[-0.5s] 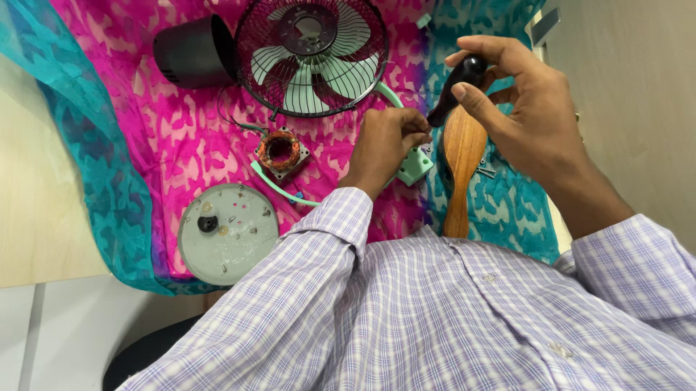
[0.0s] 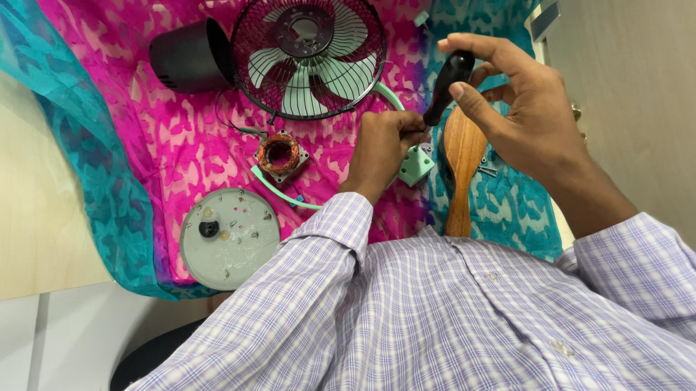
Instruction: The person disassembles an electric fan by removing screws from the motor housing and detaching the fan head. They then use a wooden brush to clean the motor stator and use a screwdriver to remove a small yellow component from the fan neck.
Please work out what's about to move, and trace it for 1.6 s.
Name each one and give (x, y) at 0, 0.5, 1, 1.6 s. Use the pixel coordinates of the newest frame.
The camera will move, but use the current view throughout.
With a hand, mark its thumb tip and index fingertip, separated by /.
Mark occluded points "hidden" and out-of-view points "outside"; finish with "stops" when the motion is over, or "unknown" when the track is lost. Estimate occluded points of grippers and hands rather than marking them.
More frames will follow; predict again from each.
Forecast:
right hand: (456, 91)/(449, 50) (453, 96)/(444, 61) (454, 101)/(448, 59) (459, 95)/(436, 69)

